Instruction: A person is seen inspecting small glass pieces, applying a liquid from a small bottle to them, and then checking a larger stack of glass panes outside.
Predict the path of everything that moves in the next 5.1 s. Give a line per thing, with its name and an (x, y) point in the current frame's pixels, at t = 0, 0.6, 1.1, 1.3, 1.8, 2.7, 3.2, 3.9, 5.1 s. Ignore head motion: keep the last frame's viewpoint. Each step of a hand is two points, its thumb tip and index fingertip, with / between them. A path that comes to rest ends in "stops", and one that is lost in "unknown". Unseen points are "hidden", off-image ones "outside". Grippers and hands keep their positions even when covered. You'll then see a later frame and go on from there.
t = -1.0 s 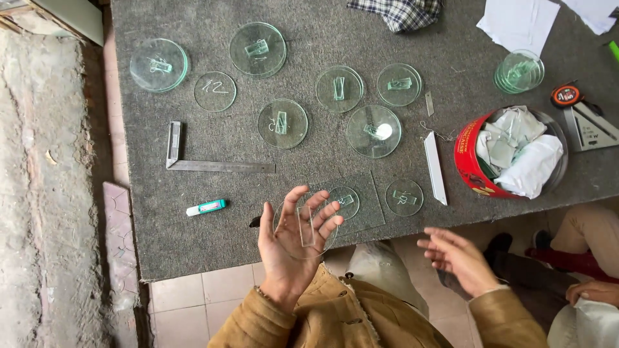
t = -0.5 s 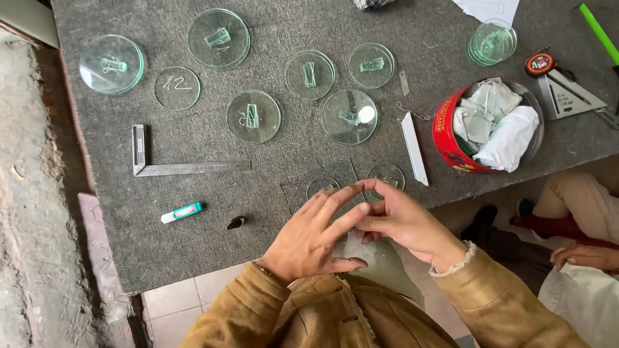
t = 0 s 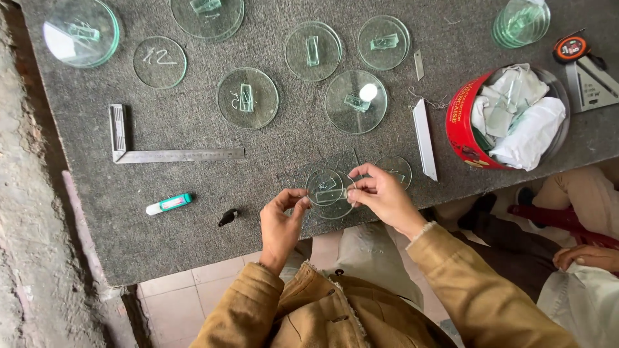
right hand: (350, 194)/(351, 175) (344, 177)/(338, 167) (343, 175)/(337, 167) (343, 176)/(336, 167) (344, 175)/(336, 168) (346, 176)/(340, 168) stops

